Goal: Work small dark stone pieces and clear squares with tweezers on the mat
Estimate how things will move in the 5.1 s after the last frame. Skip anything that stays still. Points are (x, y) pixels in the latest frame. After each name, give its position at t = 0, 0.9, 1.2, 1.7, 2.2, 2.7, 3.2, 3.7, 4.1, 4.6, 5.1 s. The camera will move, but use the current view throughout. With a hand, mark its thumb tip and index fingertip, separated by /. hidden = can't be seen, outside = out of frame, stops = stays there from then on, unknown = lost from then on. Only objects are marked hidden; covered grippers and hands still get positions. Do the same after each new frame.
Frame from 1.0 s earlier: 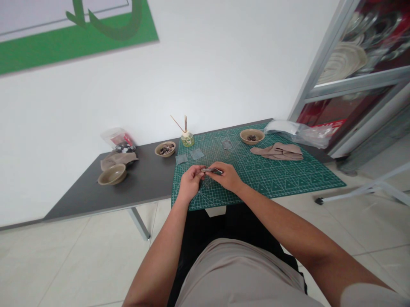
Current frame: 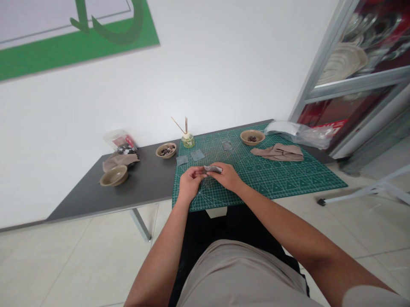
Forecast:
left hand: (205, 175)/(204, 169) (205, 175)/(204, 171) (205, 176)/(205, 172) (205, 175)/(205, 172) (204, 176)/(205, 172) (204, 176)/(206, 171) (206, 175)/(204, 172) (206, 176)/(204, 178) (206, 176)/(204, 179) (205, 176)/(204, 180) (204, 172)/(203, 169)

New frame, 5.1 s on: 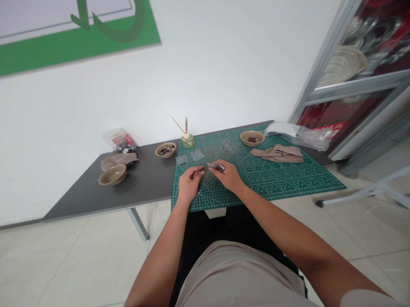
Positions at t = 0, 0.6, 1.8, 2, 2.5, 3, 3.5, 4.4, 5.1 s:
gray-brown sandpaper square: (216, 167) (210, 173) hidden hidden hidden (208, 171) (206, 173) hidden hidden
left hand: (204, 172)/(203, 169) (204, 173)/(203, 169) (200, 172)/(199, 172) (200, 172)/(199, 171) (199, 170)/(196, 169) (203, 171)/(202, 168) (203, 172)/(201, 173) (203, 175)/(199, 178) (202, 175)/(201, 175)
right hand: (211, 169)/(210, 168) (211, 175)/(201, 169) (209, 179)/(197, 169) (210, 178)/(198, 169) (210, 176)/(201, 166) (211, 174)/(201, 163) (210, 177)/(199, 168) (209, 180)/(196, 171) (210, 181)/(197, 173)

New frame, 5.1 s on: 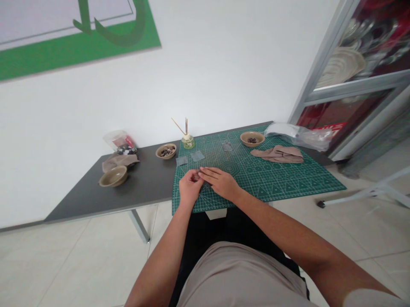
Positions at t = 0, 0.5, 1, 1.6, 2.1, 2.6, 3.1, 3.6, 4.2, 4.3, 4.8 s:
gray-brown sandpaper square: hidden hidden hidden (214, 171) (213, 172) (214, 175) (213, 177) stops
left hand: (202, 176)/(201, 176) (203, 175)/(201, 176) (203, 174)/(200, 174) (204, 173)/(201, 169) (209, 178)/(210, 170) (210, 180)/(214, 177) stops
right hand: (210, 182)/(197, 174) (210, 178)/(200, 170) (210, 179)/(199, 171) (212, 170)/(210, 163) (211, 168)/(210, 166) (215, 176)/(211, 173) (213, 178)/(214, 180) (212, 179)/(212, 180) (211, 176)/(213, 179) (210, 177)/(211, 180) (212, 179)/(213, 180)

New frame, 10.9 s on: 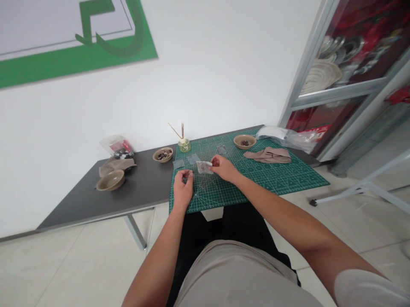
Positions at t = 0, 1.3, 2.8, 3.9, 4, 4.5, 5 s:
gray-brown sandpaper square: (204, 167) (213, 154) hidden (208, 154) stops
light gray sandpaper square: (193, 159) (193, 159) (191, 161) (208, 167) (208, 164) (206, 165) (199, 167)
small dark stone piece: (190, 173) (191, 174) (190, 175) (199, 169) (200, 169) (200, 167) (196, 167)
left hand: (191, 173)/(191, 173) (194, 175)/(194, 175) (192, 176)/(193, 174) (200, 171)/(199, 173) (202, 170)/(201, 172) (201, 169)/(201, 168) (198, 169)/(197, 172)
right hand: (209, 169)/(210, 165) (216, 154)/(214, 153) (190, 164)/(193, 163) (209, 168)/(209, 168) (209, 169)/(209, 169) (206, 167)/(202, 165) (204, 171)/(194, 165)

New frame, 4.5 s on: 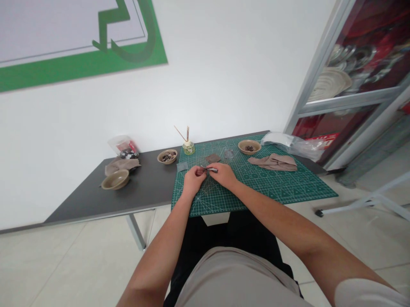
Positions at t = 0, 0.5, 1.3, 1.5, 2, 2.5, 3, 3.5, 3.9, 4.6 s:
left hand: (205, 173)/(205, 171) (202, 172)/(201, 175) (203, 170)/(202, 172) (203, 171)/(202, 172) (203, 170)/(202, 171) (202, 170)/(201, 172) (202, 169)/(200, 170) (203, 170)/(200, 171) (201, 168)/(198, 167) (202, 171)/(200, 171)

